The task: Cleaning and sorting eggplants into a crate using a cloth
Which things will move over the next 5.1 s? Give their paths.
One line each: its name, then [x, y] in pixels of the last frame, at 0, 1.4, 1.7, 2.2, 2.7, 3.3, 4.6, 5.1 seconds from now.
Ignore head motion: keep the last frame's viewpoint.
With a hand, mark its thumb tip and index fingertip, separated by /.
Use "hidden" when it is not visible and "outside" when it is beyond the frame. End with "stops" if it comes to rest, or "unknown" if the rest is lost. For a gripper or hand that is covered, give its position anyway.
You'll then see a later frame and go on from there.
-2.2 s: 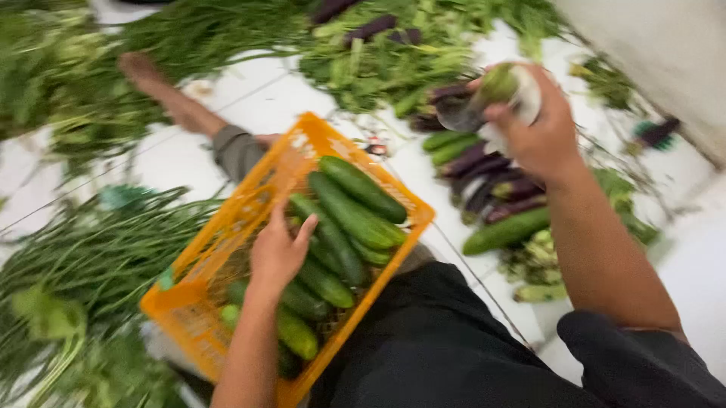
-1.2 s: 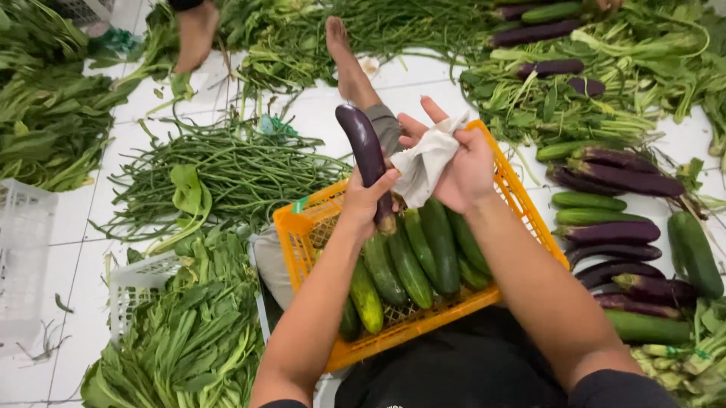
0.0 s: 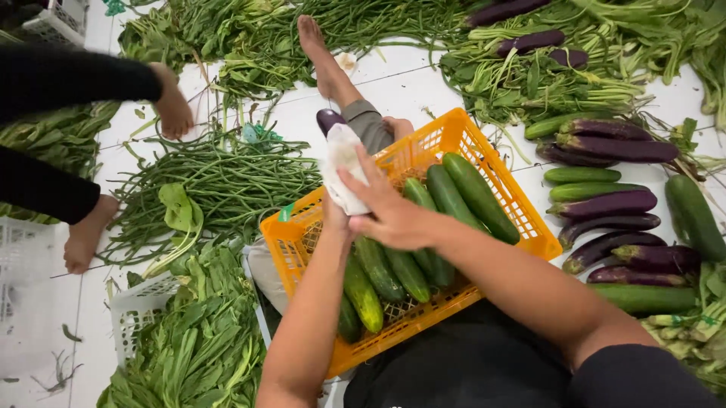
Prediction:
long purple eggplant: [340, 153] [421, 148] [399, 161] [421, 185] [410, 176] [367, 146] [356, 197] [340, 191]
white cloth: [345, 170] [432, 133] [412, 145] [448, 137] [428, 134] [380, 179] [382, 210] [372, 216]
left hand: [342, 154]/[364, 166] [416, 201]/[402, 160] [414, 195]/[388, 161] [413, 206]/[415, 172] [413, 180]/[399, 165] [362, 165]/[361, 151] [322, 151]/[323, 153] [288, 154]/[294, 155]
right hand: [349, 221]/[335, 169] [457, 109]/[440, 109] [420, 125]/[407, 133] [452, 95]/[440, 121] [443, 102]/[415, 116] [359, 171]/[367, 145] [356, 199]/[357, 201] [348, 220]/[355, 224]

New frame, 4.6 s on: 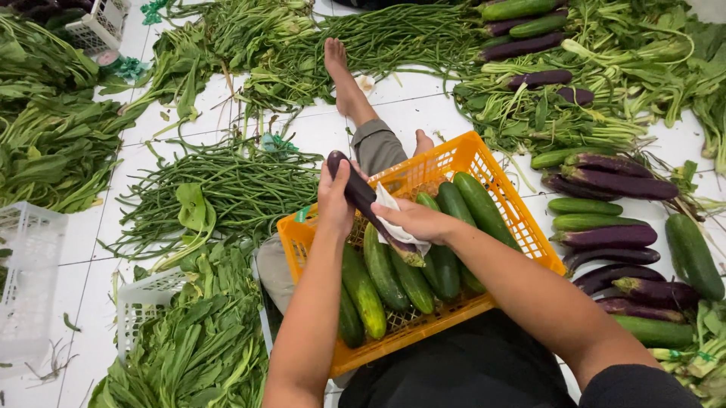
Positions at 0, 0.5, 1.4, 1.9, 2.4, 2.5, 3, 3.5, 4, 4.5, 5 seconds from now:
long purple eggplant: [371, 206] [356, 200] [386, 176] [375, 187] [348, 178] [349, 177] [422, 210] [389, 205] [326, 194] [370, 200] [343, 189]
white cloth: [395, 221] [385, 225] [409, 196] [420, 168] [357, 210] [358, 205] [462, 137] [409, 169] [356, 220] [429, 153] [358, 203]
left hand: [344, 161]/[344, 163] [311, 161]/[316, 163] [380, 157]/[365, 156] [359, 169]/[382, 170] [329, 168]/[335, 159] [342, 168]/[356, 164] [412, 182]/[422, 181] [372, 178]/[387, 181] [305, 166]/[322, 174] [357, 162]/[373, 174] [322, 173]/[349, 173]
right hand: [372, 208]/[370, 211] [362, 227]/[368, 232] [402, 160]/[410, 137] [435, 154]/[423, 130] [348, 234]/[337, 194] [350, 226]/[342, 184] [456, 137]/[454, 122] [405, 158]/[417, 130] [358, 227]/[339, 205] [441, 146]/[437, 136] [355, 225]/[335, 199]

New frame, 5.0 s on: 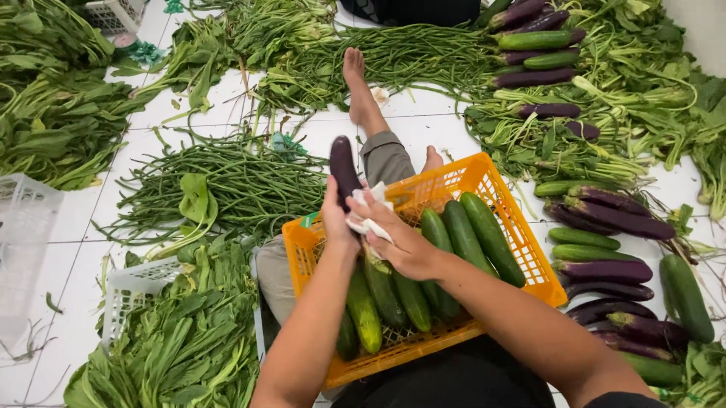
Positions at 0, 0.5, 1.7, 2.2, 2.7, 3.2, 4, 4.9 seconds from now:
long purple eggplant: [353, 198] [346, 197] [338, 195] [397, 240] [365, 211] [346, 192] [368, 208] [362, 213]
white cloth: [370, 214] [412, 196] [371, 231] [407, 191] [374, 214] [373, 215] [379, 199] [362, 204]
left hand: [334, 180]/[360, 183] [323, 165]/[357, 178] [311, 175]/[347, 182] [395, 189]/[396, 189] [353, 174]/[357, 180] [358, 172]/[335, 177] [384, 192]/[350, 174] [345, 180]/[358, 175]
right hand: [365, 235]/[347, 208] [440, 174]/[433, 149] [372, 248]/[347, 226] [395, 199]/[420, 154] [371, 238]/[365, 198] [361, 251]/[366, 192] [378, 232]/[376, 189] [368, 239]/[348, 216]

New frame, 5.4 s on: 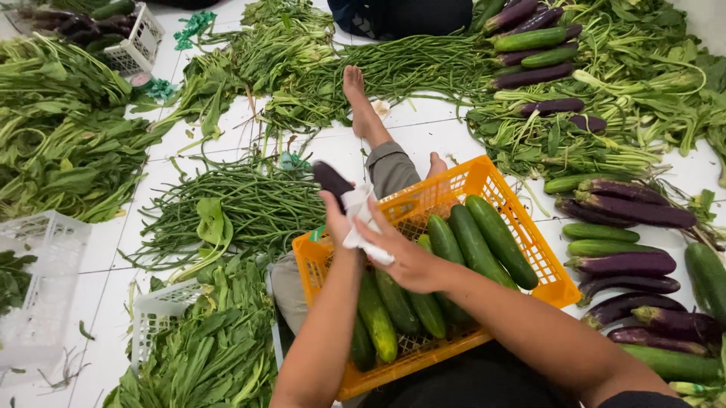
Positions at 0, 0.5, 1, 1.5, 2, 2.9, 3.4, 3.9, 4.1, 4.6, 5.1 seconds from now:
long purple eggplant: [351, 205] [396, 222] [410, 232] [367, 209] [355, 201] [407, 227] [349, 211] [366, 214] [396, 233] [349, 207] [391, 228]
white cloth: [363, 221] [395, 190] [405, 177] [374, 208] [361, 227] [423, 175] [368, 223] [426, 191] [402, 192] [384, 246] [417, 188]
left hand: [322, 195]/[347, 184] [383, 194]/[374, 190] [403, 199]/[410, 198] [349, 191]/[366, 183] [338, 184]/[353, 184] [395, 197]/[406, 197] [336, 182]/[341, 191] [352, 184]/[358, 187] [382, 192]/[384, 190] [327, 189]/[347, 189] [389, 186]/[394, 188]
right hand: [368, 255]/[350, 218] [397, 208]/[393, 173] [408, 190]/[397, 167] [380, 233]/[366, 206] [369, 258]/[352, 226] [421, 178]/[414, 160] [376, 235]/[359, 226] [438, 183]/[436, 174] [401, 205]/[396, 189] [390, 241]/[376, 243] [414, 189]/[411, 176]

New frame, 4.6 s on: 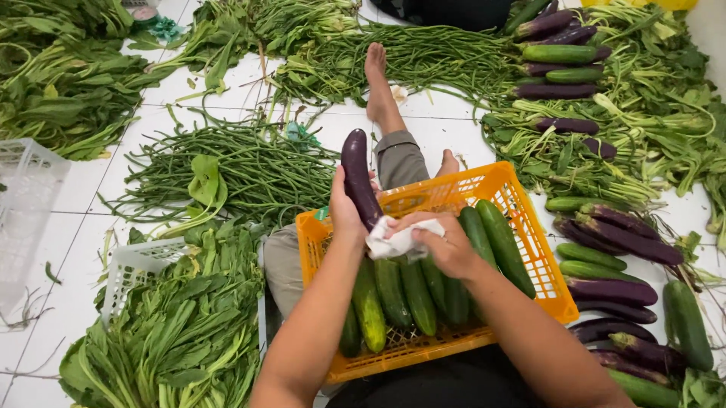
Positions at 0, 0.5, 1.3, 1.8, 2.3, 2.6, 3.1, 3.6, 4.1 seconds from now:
long purple eggplant: [362, 190] [402, 219] [366, 197] [381, 211] [385, 209] [405, 224] [380, 210] [402, 222] [353, 203]
white cloth: [398, 237] [441, 183] [448, 198] [386, 210] [475, 173] [433, 183] [422, 231] [446, 183] [403, 257]
left hand: [342, 168]/[362, 172] [410, 177]/[410, 179] [353, 159]/[371, 171] [368, 177]/[380, 192] [378, 167]/[389, 182] [401, 178]/[409, 183] [354, 165]/[391, 173] [396, 173]/[417, 199] [316, 164]/[359, 170]
right hand: [406, 233]/[390, 232] [439, 184]/[436, 170] [447, 171]/[446, 161] [395, 226]/[379, 213] [508, 172]/[489, 157] [420, 202]/[421, 178] [439, 220]/[431, 219] [449, 203]/[445, 185] [400, 232]/[404, 253]

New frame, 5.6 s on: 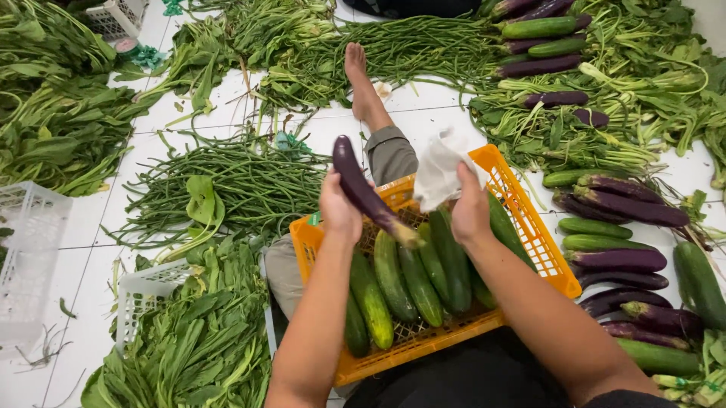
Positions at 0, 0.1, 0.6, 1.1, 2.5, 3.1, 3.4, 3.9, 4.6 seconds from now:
long purple eggplant: [366, 196] [376, 196] [353, 204] [378, 208] [375, 210] [396, 220] [382, 214] [387, 216] [375, 208]
white cloth: [444, 170] [435, 170] [384, 218] [444, 176] [420, 184] [408, 195] [398, 235] [446, 191] [400, 227]
left hand: [336, 169]/[348, 165] [358, 172]/[359, 160] [335, 168]/[344, 172] [357, 176]/[370, 159] [376, 175]/[377, 171] [390, 185]/[393, 176] [377, 181]/[375, 176] [376, 184]/[383, 172] [361, 178]/[362, 167]
right hand: [460, 166]/[445, 161] [443, 173]/[436, 162] [395, 221]/[369, 209] [468, 160]/[454, 148] [436, 181]/[438, 152] [403, 216]/[392, 195] [392, 249]/[389, 247] [452, 185]/[447, 172] [392, 232]/[378, 212]

